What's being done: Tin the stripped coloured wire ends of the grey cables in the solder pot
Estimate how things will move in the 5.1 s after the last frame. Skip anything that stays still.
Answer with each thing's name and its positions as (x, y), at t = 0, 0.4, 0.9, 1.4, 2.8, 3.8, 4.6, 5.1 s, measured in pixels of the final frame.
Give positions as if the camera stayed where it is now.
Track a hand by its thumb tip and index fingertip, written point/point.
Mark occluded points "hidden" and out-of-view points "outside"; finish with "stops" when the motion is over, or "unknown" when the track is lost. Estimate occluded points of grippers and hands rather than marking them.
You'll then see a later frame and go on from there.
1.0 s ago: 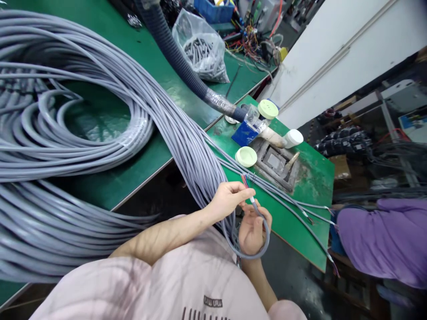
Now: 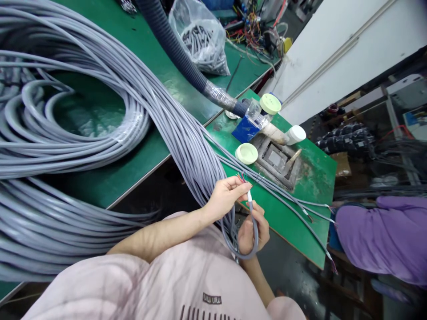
grey cable with stripped coloured wire ends: (256, 235) (254, 234) (253, 235) (266, 234) (307, 238) (247, 232) (234, 238) (254, 238)
left hand: (254, 183)/(245, 192) (253, 183)/(243, 193) (251, 183)/(242, 193) (248, 189)/(248, 190) (254, 213)/(252, 211) (254, 215)/(249, 219) (250, 207)/(239, 209) (258, 202)/(250, 198)
right hand: (247, 221)/(251, 210) (246, 222)/(251, 212) (245, 222)/(249, 212) (258, 212)/(254, 204) (355, 252)/(342, 232) (246, 227)/(232, 235) (238, 211)/(232, 215) (253, 213)/(244, 218)

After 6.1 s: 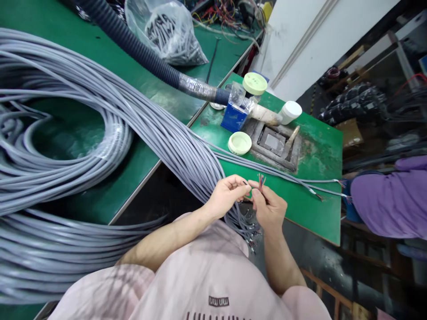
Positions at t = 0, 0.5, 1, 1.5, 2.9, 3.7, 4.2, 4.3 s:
grey cable with stripped coloured wire ends: (257, 213) (259, 217) (269, 208) (270, 204) (288, 196) (272, 198) (288, 195) (289, 196)
left hand: (253, 185)/(246, 188) (251, 182)/(247, 185) (233, 180)/(236, 180) stops
right hand: (252, 190)/(248, 181) (255, 181)/(250, 183) (249, 143)/(252, 152) (247, 141)/(245, 145) (277, 137)/(277, 142) (244, 140)/(244, 144) (275, 137)/(276, 142) (276, 138)/(277, 142)

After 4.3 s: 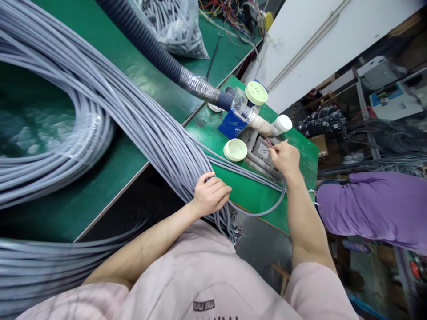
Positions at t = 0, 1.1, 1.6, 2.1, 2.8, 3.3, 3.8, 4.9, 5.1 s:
grey cable with stripped coloured wire ends: (277, 205) (280, 213) (258, 220) (241, 212) (250, 207) (248, 208) (253, 234) (314, 204) (317, 210)
left hand: (228, 191)/(231, 190) (229, 192)/(233, 192) (244, 191)/(242, 186) (235, 187)/(235, 193) (243, 198)/(245, 195) (246, 208)/(249, 206) (233, 197)/(237, 196) (235, 192)/(237, 190) (232, 180)/(234, 177)
right hand: (270, 149)/(270, 153) (269, 162)/(273, 173) (243, 187)/(246, 199) (235, 209)/(231, 214) (246, 203)/(244, 202) (237, 193)/(234, 197) (253, 204)/(244, 198) (280, 164)/(272, 160) (279, 170)/(270, 167)

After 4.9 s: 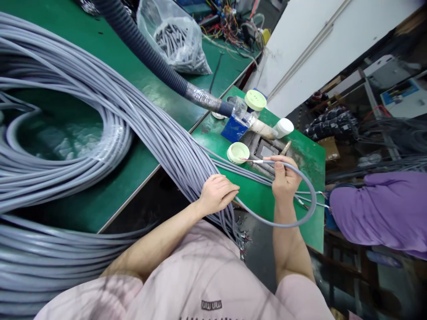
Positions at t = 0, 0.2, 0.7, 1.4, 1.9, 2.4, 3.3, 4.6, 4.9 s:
grey cable with stripped coloured wire ends: (313, 199) (315, 203) (314, 210) (322, 202) (315, 176) (303, 171) (320, 174) (250, 227) (250, 233)
left hand: (237, 191)/(240, 189) (234, 179)/(236, 176) (235, 178)/(236, 178) (225, 170)/(226, 168) (226, 174)/(228, 173) (225, 175)/(228, 174) (226, 175)/(229, 174) (244, 188)/(245, 202) (244, 196)/(242, 210)
right hand: (278, 162)/(271, 159) (277, 168)/(269, 165) (271, 176)/(264, 173) (278, 163)/(271, 163) (268, 136)/(262, 139) (254, 136)/(250, 139) (293, 141)/(288, 144) (249, 221)/(240, 218) (245, 228)/(237, 223)

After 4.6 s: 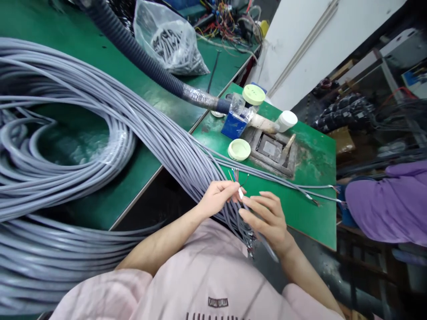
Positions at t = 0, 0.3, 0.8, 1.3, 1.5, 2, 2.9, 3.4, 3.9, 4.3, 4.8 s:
grey cable with stripped coloured wire ends: (250, 222) (251, 228) (248, 232) (247, 233) (244, 235) (243, 233) (246, 231) (246, 231) (249, 231) (254, 232) (257, 233)
left hand: (242, 184)/(245, 198) (243, 191)/(242, 205) (243, 193)/(242, 205) (243, 191)/(239, 198) (242, 188)/(237, 191) (240, 190)/(236, 192) (235, 186)/(231, 193) stops
right hand: (250, 217)/(240, 214) (246, 224)/(237, 219) (243, 224)/(237, 218) (241, 224)/(236, 216) (240, 226)/(233, 218) (246, 217)/(242, 207) (233, 195)/(234, 196) (233, 195)/(234, 194) (233, 190)/(236, 193) (235, 190)/(238, 194) (237, 188)/(241, 192)

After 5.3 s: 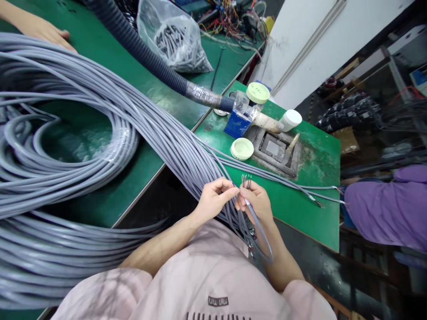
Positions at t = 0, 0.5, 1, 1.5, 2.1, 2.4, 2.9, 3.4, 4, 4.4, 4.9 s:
grey cable with stripped coloured wire ends: (263, 233) (264, 233) (269, 232) (270, 232) (270, 231) (269, 231) (302, 214) (302, 201) (302, 201) (314, 249) (260, 257)
left hand: (241, 188)/(235, 193) (242, 188)/(237, 191) (246, 190)/(240, 193) (245, 187)/(239, 190) (244, 188)/(238, 191) (245, 189)/(241, 192) (243, 189)/(241, 191) (243, 188)/(242, 190) (242, 188)/(241, 190) (245, 190)/(243, 190) (244, 193)/(240, 192)
right hand: (239, 188)/(243, 192) (243, 187)/(247, 190) (247, 183)/(249, 188) (244, 186)/(246, 188) (243, 187)/(245, 189) (246, 182)/(245, 184) (283, 155)/(287, 156) (284, 150)/(282, 152) (285, 150)/(283, 151) (348, 204)/(349, 209) (295, 268)/(297, 269)

